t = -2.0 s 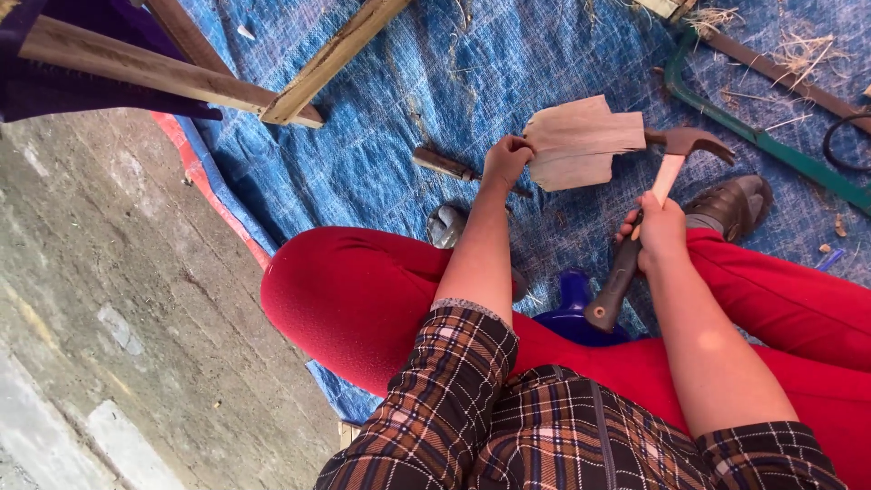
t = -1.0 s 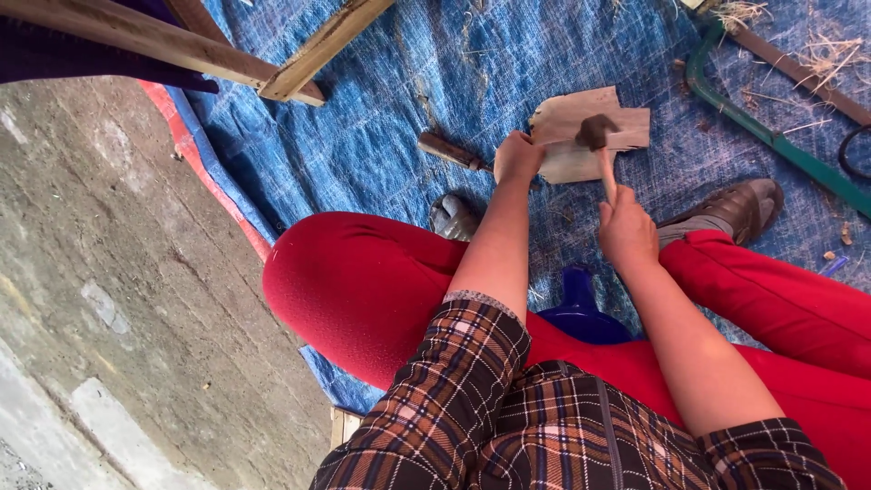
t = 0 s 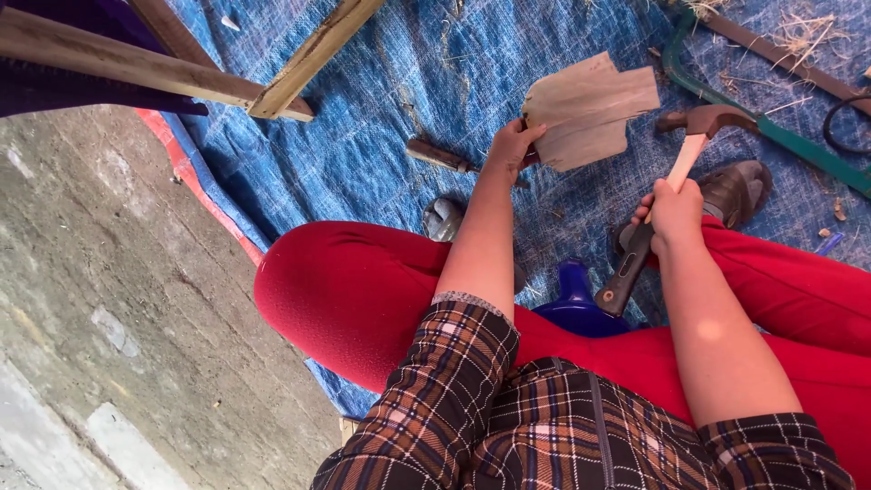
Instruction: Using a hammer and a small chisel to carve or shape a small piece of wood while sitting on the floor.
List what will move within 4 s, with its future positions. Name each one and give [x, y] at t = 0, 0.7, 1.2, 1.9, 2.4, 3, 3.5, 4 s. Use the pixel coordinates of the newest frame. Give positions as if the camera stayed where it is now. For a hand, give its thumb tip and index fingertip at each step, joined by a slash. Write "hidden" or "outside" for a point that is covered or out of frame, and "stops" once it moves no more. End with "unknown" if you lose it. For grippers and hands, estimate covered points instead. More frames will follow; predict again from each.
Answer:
claw hammer with wooden handle and black grip: [678, 174] [677, 174] [651, 183] [648, 189] [682, 176] [658, 183] [661, 176] [656, 174]
small paddle-shaped piece of wood: [585, 112] [577, 150] [572, 170] [577, 169] [555, 123] stops
small chisel with wooden handle: [456, 162] [456, 162] [456, 162] [456, 162] [463, 155] [468, 113] [502, 82] [506, 80]
left hand: [546, 122]/[531, 119] [529, 136]/[547, 117] [529, 158]/[517, 155] [540, 153]/[534, 153] [455, 141]/[426, 129] [474, 111]/[456, 108] [519, 84]/[507, 72] [517, 90]/[513, 66]
right hand: [663, 178]/[662, 180] [662, 178]/[661, 179] [638, 185]/[642, 186] [637, 193]/[643, 186] [668, 184]/[672, 172] [646, 185]/[665, 173] [646, 184]/[661, 166] [641, 183]/[658, 165]

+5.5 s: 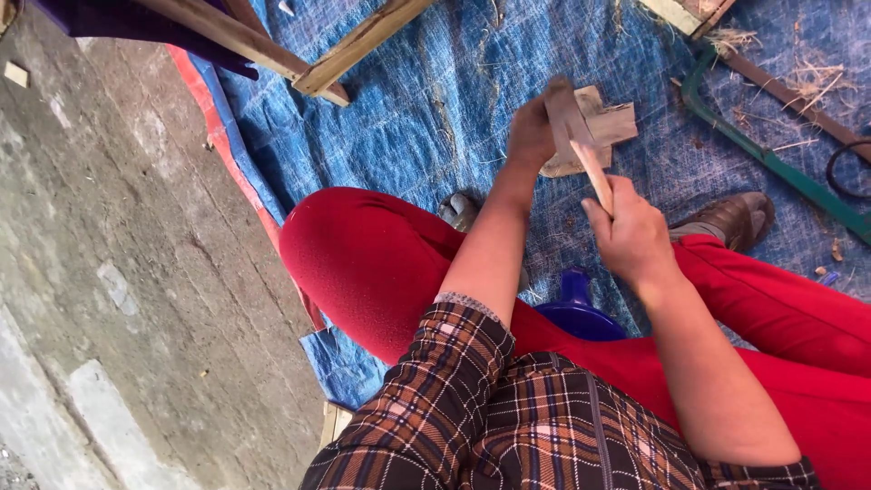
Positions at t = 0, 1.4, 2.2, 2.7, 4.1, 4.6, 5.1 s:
claw hammer with wooden handle and black grip: [588, 157] [628, 165] [634, 220] [682, 209] hidden hidden [802, 177]
small chisel with wooden handle: hidden [563, 111] [535, 121] [550, 128] [528, 170] [534, 173] [516, 175]
left hand: [572, 120]/[570, 106] [574, 123]/[569, 114] [563, 134]/[556, 120] [581, 134]/[574, 120] [569, 175]/[571, 152] [576, 169]/[580, 148] [558, 171]/[560, 153]
right hand: [595, 208]/[609, 182] [596, 206]/[603, 201] [616, 219]/[615, 229] [663, 207]/[658, 209] unknown

